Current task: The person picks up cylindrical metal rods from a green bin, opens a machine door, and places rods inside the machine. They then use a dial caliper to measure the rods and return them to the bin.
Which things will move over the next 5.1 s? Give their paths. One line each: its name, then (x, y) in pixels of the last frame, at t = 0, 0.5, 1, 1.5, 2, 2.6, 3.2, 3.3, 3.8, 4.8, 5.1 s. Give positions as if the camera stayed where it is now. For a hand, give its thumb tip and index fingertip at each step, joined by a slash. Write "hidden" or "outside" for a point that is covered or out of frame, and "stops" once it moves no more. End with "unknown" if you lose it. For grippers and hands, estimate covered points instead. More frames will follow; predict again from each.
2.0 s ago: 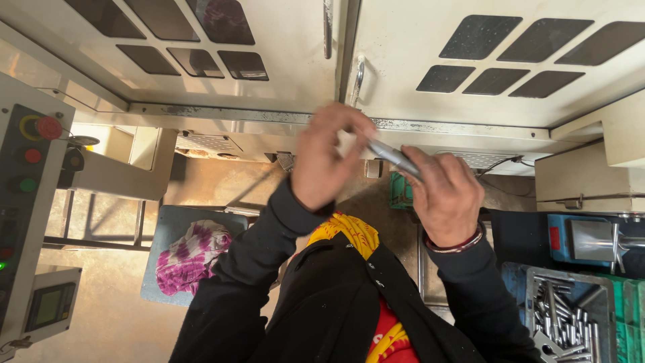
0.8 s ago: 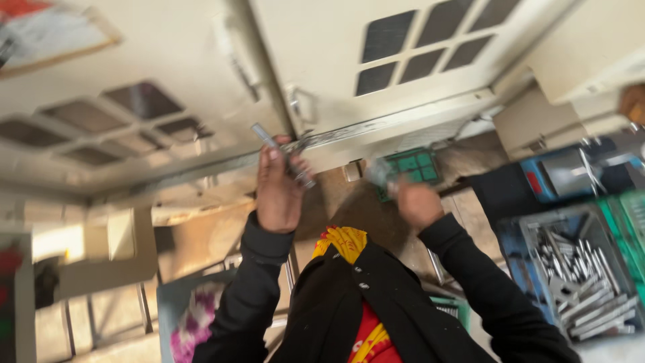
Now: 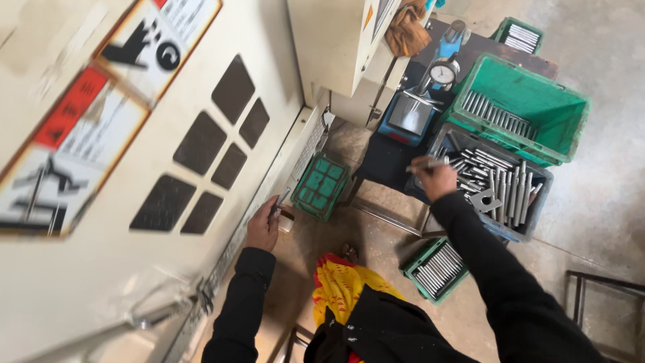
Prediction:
steel rod: (428, 164) (420, 116) (423, 117) (424, 117) (427, 109) (429, 104) (393, 133) (391, 156) (402, 146) (428, 109) (430, 104)
steel rod: (279, 205) (272, 184) stops
left hand: (276, 212)/(275, 197) (270, 195)/(268, 181) stops
right hand: (414, 170)/(415, 163) (409, 119)/(412, 114) (409, 124)/(415, 119) (410, 124)/(420, 123) (413, 117)/(421, 116) (415, 112)/(423, 111) (399, 142)/(403, 145) (397, 149)/(401, 149) (395, 146)/(396, 147) (416, 116)/(422, 115) (417, 112)/(423, 110)

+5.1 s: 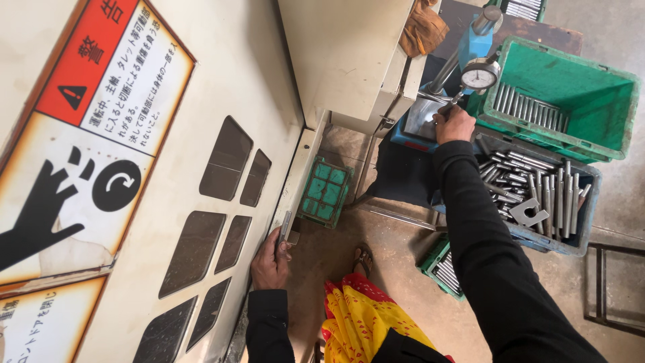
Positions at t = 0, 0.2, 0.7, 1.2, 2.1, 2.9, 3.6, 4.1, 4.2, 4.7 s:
steel rod: (450, 105) (450, 104) (449, 103) (447, 115) (452, 103) (407, 155) (346, 285) (299, 242) (288, 237) (277, 237)
steel rod: (283, 230) (284, 230) (284, 229) (284, 230) (284, 229) (283, 225) (356, 237) (432, 202) (431, 189) (441, 122)
left hand: (283, 242)/(278, 227) (284, 242)/(279, 227) (283, 242)/(279, 227) (283, 242)/(279, 227) (284, 242)/(279, 227) (285, 237)/(284, 225) (355, 242)/(359, 227) (308, 241)/(311, 229) (294, 238)/(297, 225) (287, 236)/(290, 223)
right hand: (435, 115)/(441, 112) (434, 114)/(441, 112) (434, 113)/(441, 111) (434, 123)/(439, 121) (435, 115)/(441, 112) (399, 164)/(402, 164) (355, 247)/(349, 247) (430, 191)/(425, 202) (431, 187)/(426, 196) (435, 121)/(439, 120)

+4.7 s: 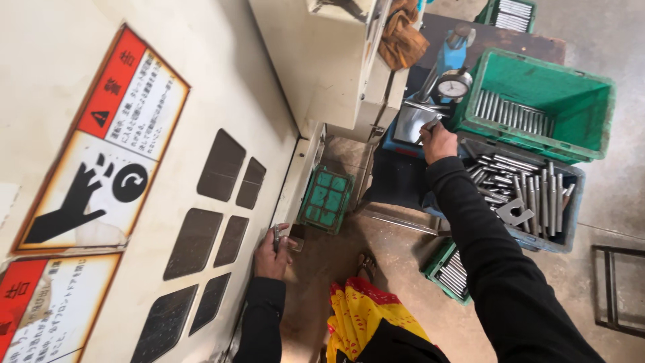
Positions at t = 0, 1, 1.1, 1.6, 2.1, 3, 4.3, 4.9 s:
steel rod: (275, 239) (275, 242) (275, 242) (275, 243) (276, 242) (274, 242) (312, 332) (392, 296)
steel rod: (427, 129) (432, 127) (432, 125) (433, 116) (433, 111) (434, 111) (317, 326) (409, 326)
left hand: (284, 238)/(287, 226) (285, 239)/(287, 228) (285, 239)/(287, 228) (285, 238)/(287, 228) (285, 238)/(287, 228) (278, 240)/(285, 227) (301, 316)/(310, 293) (382, 270)/(393, 266)
right hand: (421, 128)/(425, 127) (418, 135)/(426, 132) (419, 133)/(428, 131) (420, 125)/(426, 121) (419, 120)/(427, 117) (415, 118)/(434, 107) (320, 340)/(318, 317) (418, 341)/(406, 327)

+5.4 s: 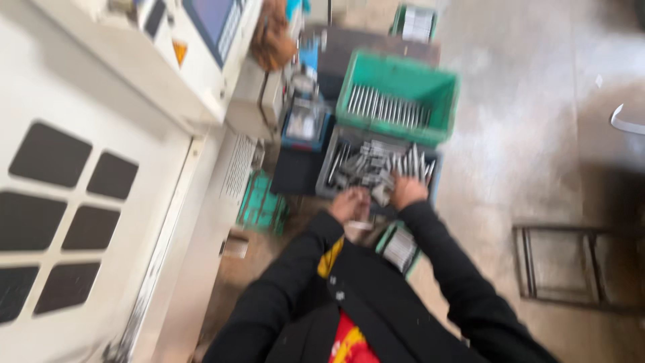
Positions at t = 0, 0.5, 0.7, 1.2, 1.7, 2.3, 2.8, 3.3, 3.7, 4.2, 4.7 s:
steel rod: (313, 228) (359, 187) (344, 180) (268, 202) (266, 201) (279, 199) (287, 206) (292, 192) (282, 197) (290, 199) (293, 185)
steel rod: (319, 234) (363, 184) (336, 176) (268, 220) (259, 215) (266, 208) (272, 216) (290, 197) (273, 214) (277, 213) (278, 187)
U-shaped flat metal gauge: (383, 192) (345, 195) (330, 197) (266, 219) (264, 215) (272, 210) (275, 218) (271, 210) (276, 216) (283, 210) (279, 197)
left hand: (364, 189)/(371, 187) (355, 188)/(353, 181) (314, 185)/(321, 181) (258, 212)/(265, 208) (251, 198)/(264, 201) (260, 195)/(271, 198) (261, 196)/(277, 203) (258, 199)/(271, 202) (266, 203)/(280, 206) (271, 194)/(284, 205) (266, 188)/(278, 189)
right hand: (384, 188)/(393, 171) (366, 197)/(370, 187) (333, 182)/(328, 181) (266, 216)/(263, 213) (265, 222)/(267, 217) (278, 213)/(280, 211) (282, 218)/(281, 220) (280, 211)/(286, 200) (284, 217)/(277, 207) (285, 214)/(288, 214) (287, 197)/(288, 194)

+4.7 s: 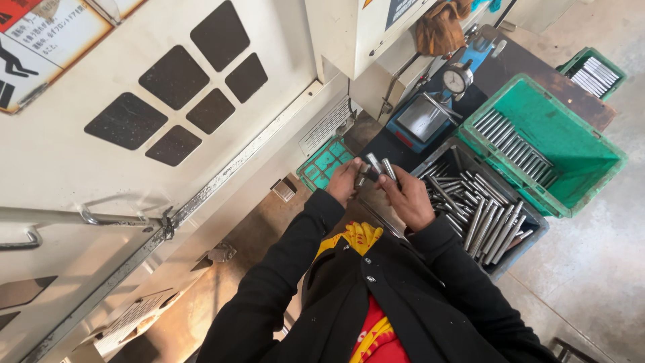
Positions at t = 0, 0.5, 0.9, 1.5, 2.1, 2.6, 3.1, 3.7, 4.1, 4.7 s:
steel rod: (390, 172) (388, 169) (448, 164) (437, 179) (376, 197) (345, 232) (286, 270) (272, 291) (260, 304) (275, 307)
steel rod: (376, 166) (367, 173) (444, 157) (425, 187) (377, 191) (323, 218) (246, 273) (232, 291) (225, 305) (236, 311)
U-shaped flat metal gauge: (362, 173) (368, 175) (369, 168) (390, 165) stops
small dark metal gauge: hidden hidden hidden hidden (376, 176) (289, 221) (261, 269) (249, 282) (237, 301) (239, 305)
left hand: (355, 159)/(365, 166) (367, 154)/(373, 170) (367, 154)/(371, 158) (382, 166)/(382, 155) (369, 177)/(378, 180) (281, 210)/(290, 205) (254, 257)/(259, 251) (236, 267)/(246, 260) (220, 284)/(236, 276) (222, 303)/(245, 297)
right hand: (379, 179)/(380, 177) (374, 180)/(375, 178) (425, 164)/(421, 172) (425, 194)/(432, 193) (375, 200)/(381, 182) (328, 228)/(318, 215) (258, 273)/(254, 266) (244, 291)/(248, 287) (230, 302)/(233, 301) (247, 308)/(248, 307)

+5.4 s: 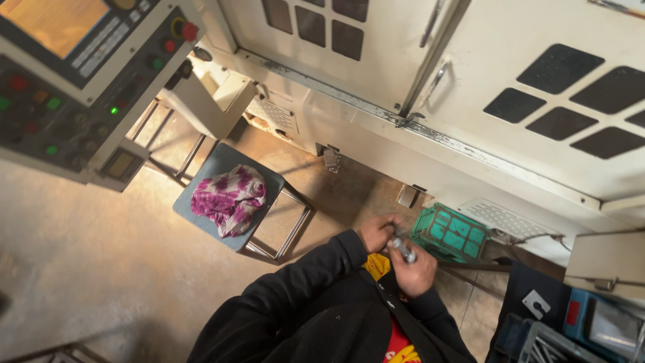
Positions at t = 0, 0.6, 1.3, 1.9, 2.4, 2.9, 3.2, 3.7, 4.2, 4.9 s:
steel rod: (408, 254) (410, 260) (432, 227) (437, 236) (444, 251) (446, 265) (445, 274) (444, 265) (453, 272) (561, 289)
steel rod: (398, 246) (408, 289) (415, 228) (417, 243) (424, 253) (432, 265) (432, 273) (437, 255) (432, 264) (550, 285)
small dark metal gauge: hidden hidden (401, 231) (411, 245) (428, 248) (424, 252) (421, 254) (417, 257) (432, 261) (364, 251)
left hand: (388, 230)/(399, 229) (403, 267)/(401, 271) (401, 220)/(413, 216) (412, 229)/(424, 230) (430, 229)/(434, 239) (436, 242)/(438, 254) (440, 250)/(437, 261) (417, 238)/(434, 253) (425, 255)/(430, 250) (365, 250)/(372, 241)
right hand: (391, 242)/(400, 244) (405, 276)/(404, 268) (427, 241)/(424, 240) (425, 248)/(423, 246) (418, 262)/(425, 256) (424, 276)/(431, 272) (426, 283)/(430, 279) (436, 270)/(434, 269) (444, 274)/(428, 286) (532, 284)/(541, 293)

